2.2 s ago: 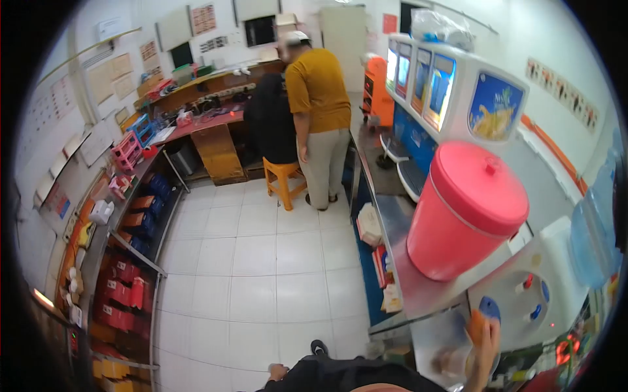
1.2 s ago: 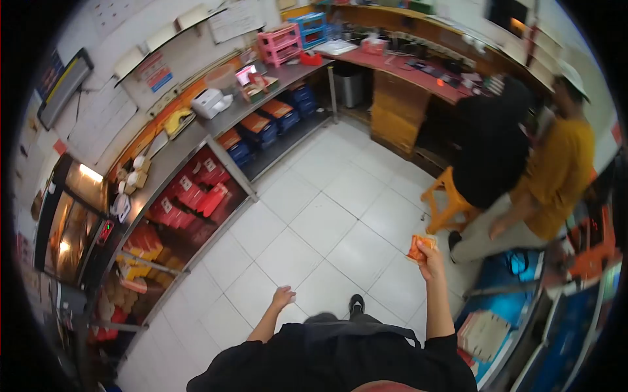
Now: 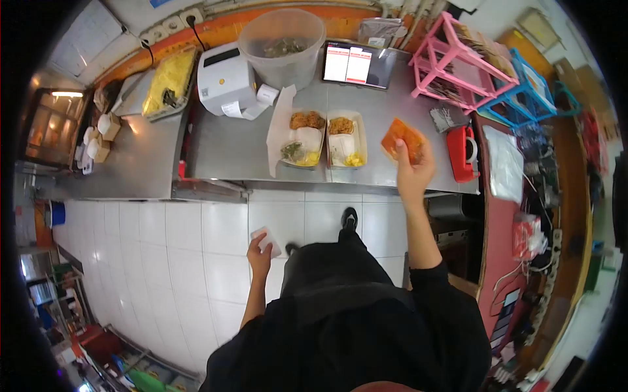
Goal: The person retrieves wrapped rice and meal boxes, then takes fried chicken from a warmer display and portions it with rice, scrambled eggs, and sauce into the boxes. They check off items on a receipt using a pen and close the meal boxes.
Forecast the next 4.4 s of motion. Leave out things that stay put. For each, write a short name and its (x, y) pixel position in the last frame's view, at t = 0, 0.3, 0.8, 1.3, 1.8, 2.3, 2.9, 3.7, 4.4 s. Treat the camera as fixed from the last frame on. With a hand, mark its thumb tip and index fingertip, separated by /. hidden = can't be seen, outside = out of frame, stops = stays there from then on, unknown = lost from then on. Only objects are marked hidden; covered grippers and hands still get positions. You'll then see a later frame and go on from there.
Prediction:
orange sauce packet: (402, 140) (341, 148) (328, 147) stops
printed order receipt: (266, 242) (275, 214) (351, 126) (449, 106) (457, 97) (438, 99) (380, 99) (326, 108) (308, 130)
black pen: hidden hidden hidden hidden (480, 118) (485, 86) (449, 107) (422, 97) (367, 153)
left hand: (268, 244)/(263, 234) (279, 218)/(273, 207) (359, 137)/(351, 123) (457, 123)/(445, 96) (472, 122)/(447, 82) (457, 129)/(424, 82) (403, 135)/(365, 82) (360, 133)/(310, 92) (335, 142)/(293, 116)
right hand: (400, 142)/(406, 130) (351, 148)/(360, 131) (418, 215)/(416, 220) (477, 135)/(478, 132) (476, 115)/(477, 111) (483, 87)/(467, 86) (412, 106)/(414, 103) (394, 97)/(390, 93) (357, 150)/(350, 149)

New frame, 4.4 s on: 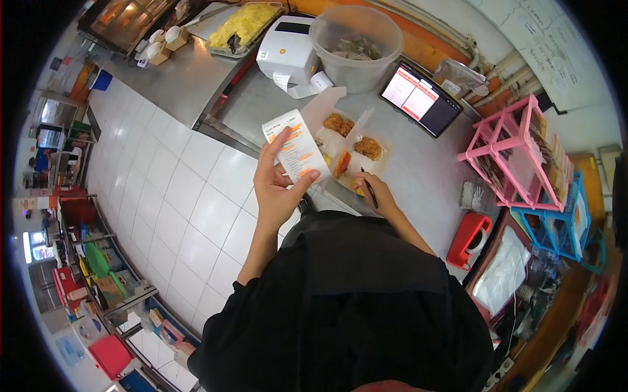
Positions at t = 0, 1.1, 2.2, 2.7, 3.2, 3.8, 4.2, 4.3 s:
printed order receipt: (296, 149) (312, 144) (270, 155) (271, 157) (263, 158) (256, 165) stops
black pen: (370, 189) (376, 191) (304, 183) (307, 196) (303, 200) (356, 139) (297, 194) (295, 196)
left hand: (317, 172)/(289, 129) (324, 186)/(288, 125) (273, 189)/(240, 138) (273, 193)/(239, 141) (267, 191)/(233, 143) (259, 189)/(241, 160) (263, 194)/(243, 157) (262, 195)/(242, 157)
right hand: (361, 181)/(357, 177) (335, 169)/(340, 165) (269, 181)/(269, 175) (271, 191)/(271, 186) (271, 193)/(271, 189) (330, 141)/(330, 136) (264, 195)/(266, 188) (263, 194)/(264, 188)

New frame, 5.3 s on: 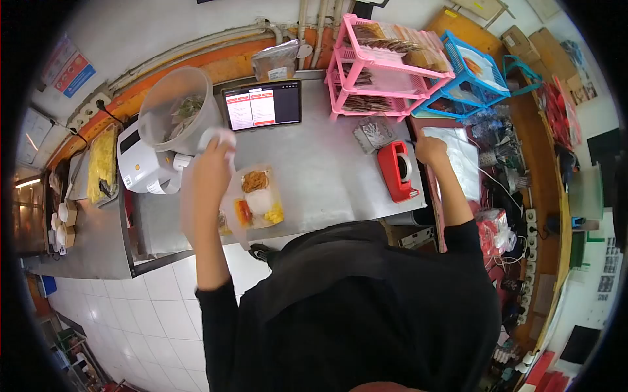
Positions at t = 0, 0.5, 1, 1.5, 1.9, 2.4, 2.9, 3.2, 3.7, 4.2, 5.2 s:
orange sauce packet: (243, 211) (243, 211) (255, 197) (287, 167) hidden hidden hidden hidden hidden hidden hidden
printed order receipt: (218, 140) (241, 146) stops
red meal box with chicken, rice and egg: (257, 197) (257, 198) (274, 193) (302, 179) (303, 181) (306, 182) (304, 185) (307, 184) (315, 178) (338, 177) (342, 175)
left hand: (223, 159)/(226, 151) (244, 212)/(215, 209) (259, 203)/(250, 197) (272, 158)/(267, 158) (286, 198)/(280, 182) (285, 198)/(277, 183) (279, 194)/(269, 191) (301, 207)/(286, 170) (308, 200)/(303, 163) (331, 201)/(333, 162) (341, 193)/(345, 181)
right hand: (417, 144)/(419, 135) (304, 143)/(286, 129) (269, 166)/(257, 163) (307, 141)/(305, 140) (329, 169)/(322, 152) (327, 162)/(318, 151) (322, 164)/(320, 156) (334, 180)/(307, 164) (342, 186)/(321, 166) (346, 198)/(341, 173) (412, 209)/(412, 210)

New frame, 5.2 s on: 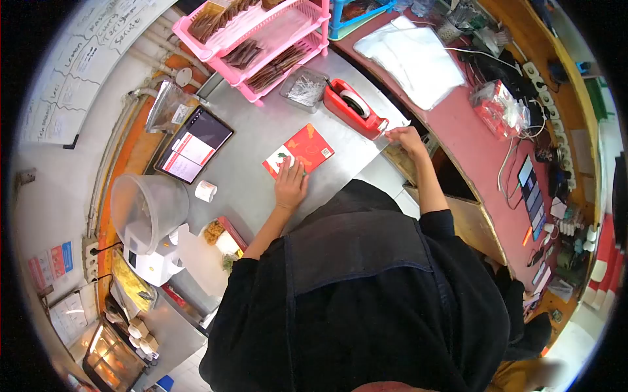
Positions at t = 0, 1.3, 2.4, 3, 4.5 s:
printed order receipt: (206, 191) (206, 191) (301, 152) (298, 164) (282, 171)
red meal box with chicken, rice, egg and green sambal: (222, 245) (222, 245) (222, 245) (222, 245) (230, 231)
strip of clear tape: (384, 132) hidden (371, 152) (285, 157) hidden
left hand: (307, 176)/(302, 163) (232, 171)/(219, 163) (311, 168)/(298, 150) (309, 166)/(279, 151) (196, 242)/(195, 235)
right hand: (394, 138)/(395, 138) (350, 140)/(357, 137) (383, 151)/(381, 152) (288, 162)/(294, 151) (209, 213)/(206, 209)

